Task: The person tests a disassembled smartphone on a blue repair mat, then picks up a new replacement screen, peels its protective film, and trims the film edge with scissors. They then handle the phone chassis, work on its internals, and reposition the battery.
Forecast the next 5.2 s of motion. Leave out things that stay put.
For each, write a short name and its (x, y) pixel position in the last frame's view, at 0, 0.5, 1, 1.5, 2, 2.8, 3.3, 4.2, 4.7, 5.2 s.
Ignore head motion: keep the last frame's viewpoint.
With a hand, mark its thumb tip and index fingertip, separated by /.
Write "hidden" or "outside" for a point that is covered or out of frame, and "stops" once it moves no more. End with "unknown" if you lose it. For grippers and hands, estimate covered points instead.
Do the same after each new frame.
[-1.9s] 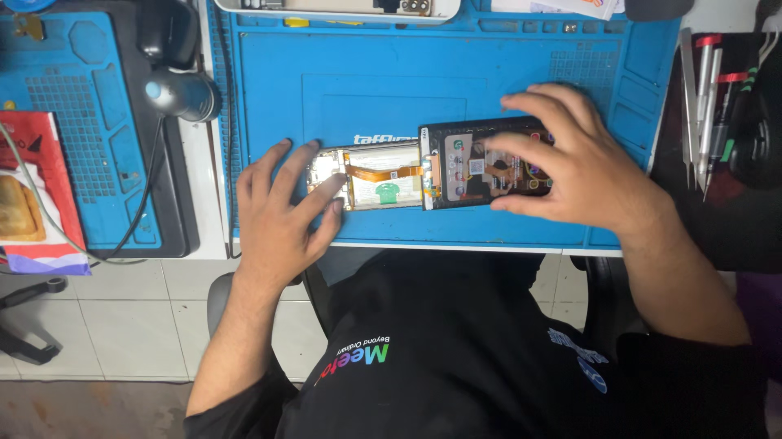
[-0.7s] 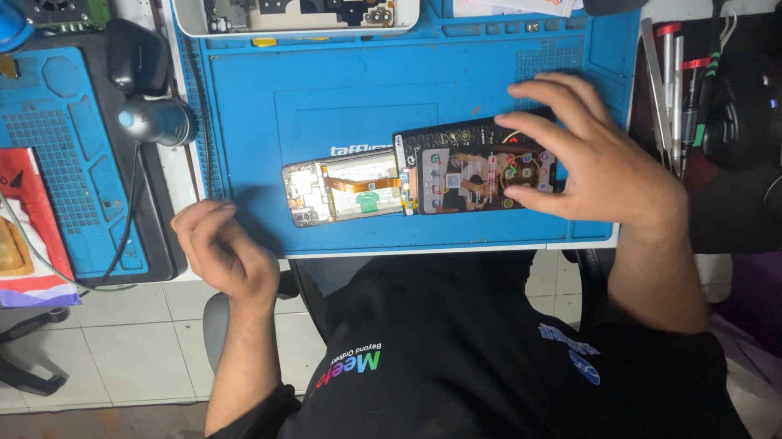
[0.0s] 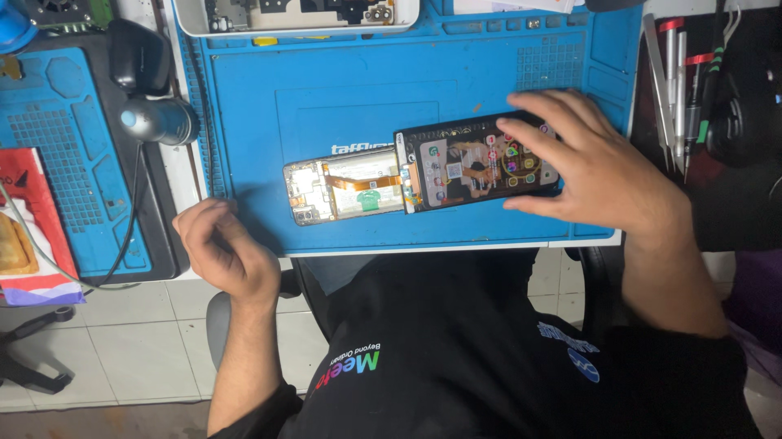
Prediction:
left hand: (222, 209)/(226, 206) (220, 219)/(221, 219) (205, 216)/(211, 211) (222, 199)/(209, 192) (286, 207)/(279, 202) (291, 197)/(289, 167) (273, 173)/(277, 142) (280, 168)/(283, 151) (279, 168)/(287, 154) (282, 168)/(290, 157)
right hand: (509, 209)/(501, 130) (527, 215)/(520, 179) (504, 197)/(515, 130) (511, 218)/(511, 190) (472, 174)/(477, 162) (352, 194)/(346, 185) (350, 194)/(344, 184) (348, 203)/(348, 194) stops

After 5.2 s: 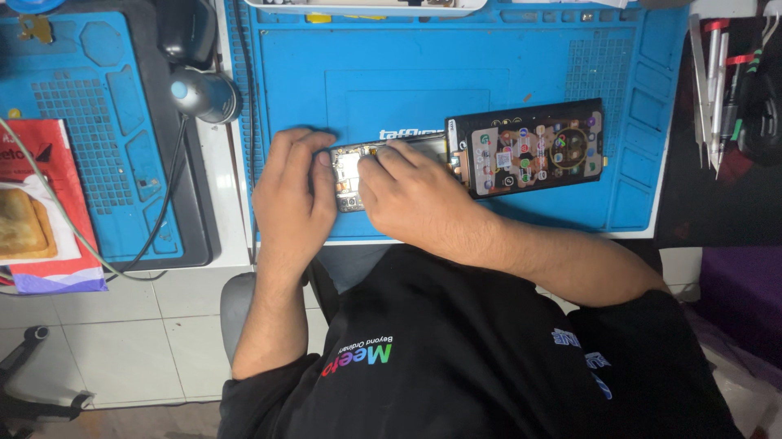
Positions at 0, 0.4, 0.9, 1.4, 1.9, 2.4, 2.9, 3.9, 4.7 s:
left hand: (320, 154)/(329, 142) (319, 151)/(328, 139) (321, 151)/(329, 137) (327, 154)/(337, 140) (325, 154)/(332, 138) (315, 153)/(324, 135) (298, 150)/(303, 126) stops
right hand: (385, 191)/(383, 178) (381, 191)/(384, 185) (376, 182)/(379, 178) (383, 163)/(386, 154) (377, 147)/(385, 140) (381, 161)/(384, 156) (382, 161)/(386, 160) (380, 154)/(379, 156) (376, 158)/(379, 155)

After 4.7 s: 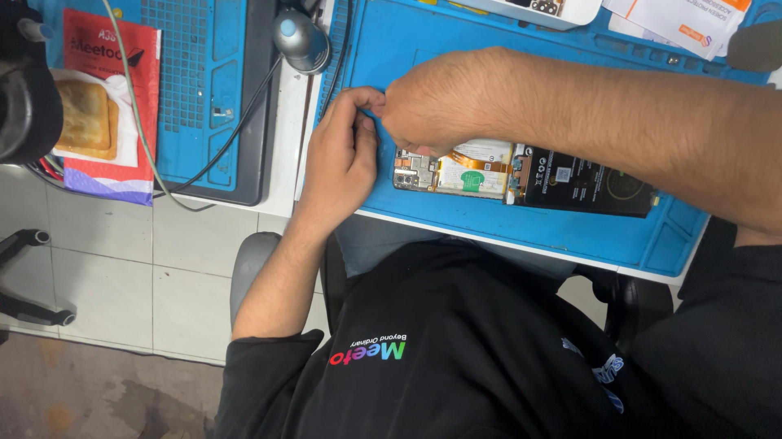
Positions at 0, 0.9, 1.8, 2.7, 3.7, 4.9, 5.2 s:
replacement phone screen with red backing and orange flex cable: (586, 183) (567, 174) (692, 207) (593, 164) (615, 187) (626, 156) (636, 160)
flat black screen box with gold logo: (582, 180) (582, 180) (582, 180) (615, 202) (592, 135) stops
left hand: (366, 122)/(379, 102) (385, 120)/(398, 101) (502, 183)/(496, 124) (555, 176)/(573, 118) (576, 198)/(593, 144) (576, 170)/(594, 109) (579, 172)/(597, 116)
right hand: (434, 151)/(437, 149) (561, 216)/(547, 155) (636, 241)/outside (576, 232)/(632, 166) (626, 218)/(662, 196) (637, 228)/(678, 194) (648, 235)/(683, 202)

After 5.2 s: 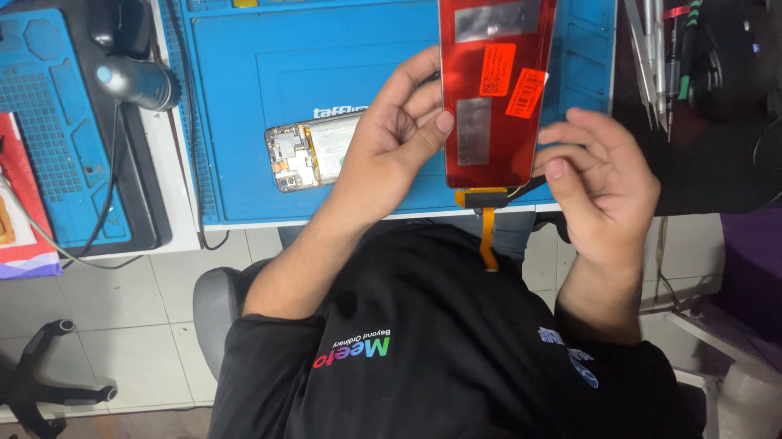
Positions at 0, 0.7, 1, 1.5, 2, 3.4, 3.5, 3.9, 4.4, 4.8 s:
replacement phone screen with red backing and orange flex cable: (494, 88) (505, 105) (500, 108) (499, 121) (498, 127) (441, 113) (451, 121) (476, 137) (489, 137) (490, 144)
silver craft knife: (660, 49) (660, 49) (660, 49) (660, 49) (660, 49) (660, 49) (676, 15) (735, 3) (734, 125) (698, 138)
left hand: (451, 118)/(449, 56) (453, 143)/(456, 82) (454, 149)/(453, 87) (449, 151)/(453, 82) (445, 149)/(455, 80) (417, 137)/(412, 56) (435, 143)/(428, 56) (471, 198)/(459, 73) (492, 194)/(452, 75) (496, 201)/(442, 77)
right hand: (553, 161)/(575, 116) (544, 132)/(558, 117) (544, 132)/(555, 112) (543, 154)/(558, 127) (570, 162)/(594, 108) (656, 78)/(660, 61) (669, 75)/(678, 55) (717, 81)/(728, 58) (776, 155)/(780, 99) (612, 166)/(681, 120)

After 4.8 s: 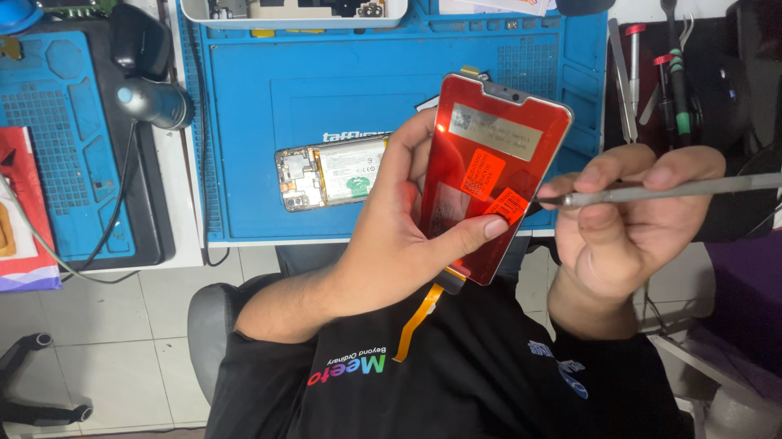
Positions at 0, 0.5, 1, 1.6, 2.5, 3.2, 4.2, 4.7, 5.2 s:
replacement phone screen with red backing and orange flex cable: (491, 178) (481, 168) (484, 170) (484, 173) (484, 173) (484, 171) (481, 174) (440, 156) (463, 160)
silver craft knife: (672, 190) (619, 200) (603, 201) (599, 198) (594, 194) (593, 192) (592, 188) (739, 121) outside
left hand: (495, 230)/(448, 117) (505, 215)/(440, 112) (492, 206)/(445, 114) (483, 212)/(433, 119) (482, 212)/(429, 119) (483, 209)/(431, 119) (485, 205)/(442, 113) (437, 169)/(408, 95) (464, 170)/(433, 90)
right hand: (598, 201)/(656, 163) (577, 208)/(640, 183) (571, 212)/(640, 188) (573, 211)/(640, 188) (571, 212)/(641, 185) (570, 208)/(639, 182) (578, 205)/(642, 174) (676, 157)/(688, 133) (688, 149)/(729, 115)

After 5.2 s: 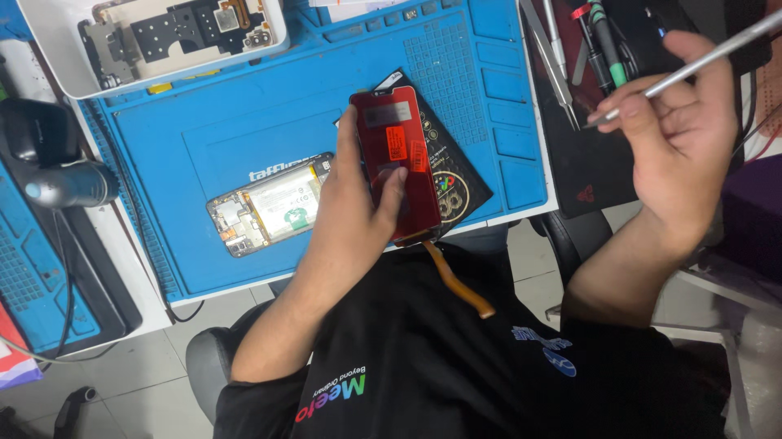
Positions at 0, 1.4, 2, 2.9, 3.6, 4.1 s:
replacement phone screen with red backing and orange flex cable: (396, 163) (401, 157) (412, 159) (412, 176) (371, 196) (372, 203)
silver craft knife: (687, 71) (457, 146) (514, 127) (533, 155) (588, 216) (564, 221)
left hand: (400, 173)/(344, 101) (398, 176)/(343, 125) (381, 196)/(367, 144) (373, 215)/(354, 158) (371, 229)/(317, 168) (378, 235)/(313, 188)
right hand: (629, 95)/(666, 49) (419, 168)/(432, 125) (463, 150)/(490, 110) (466, 183)/(516, 131) (516, 220)/(547, 194) (490, 223)/(516, 201)

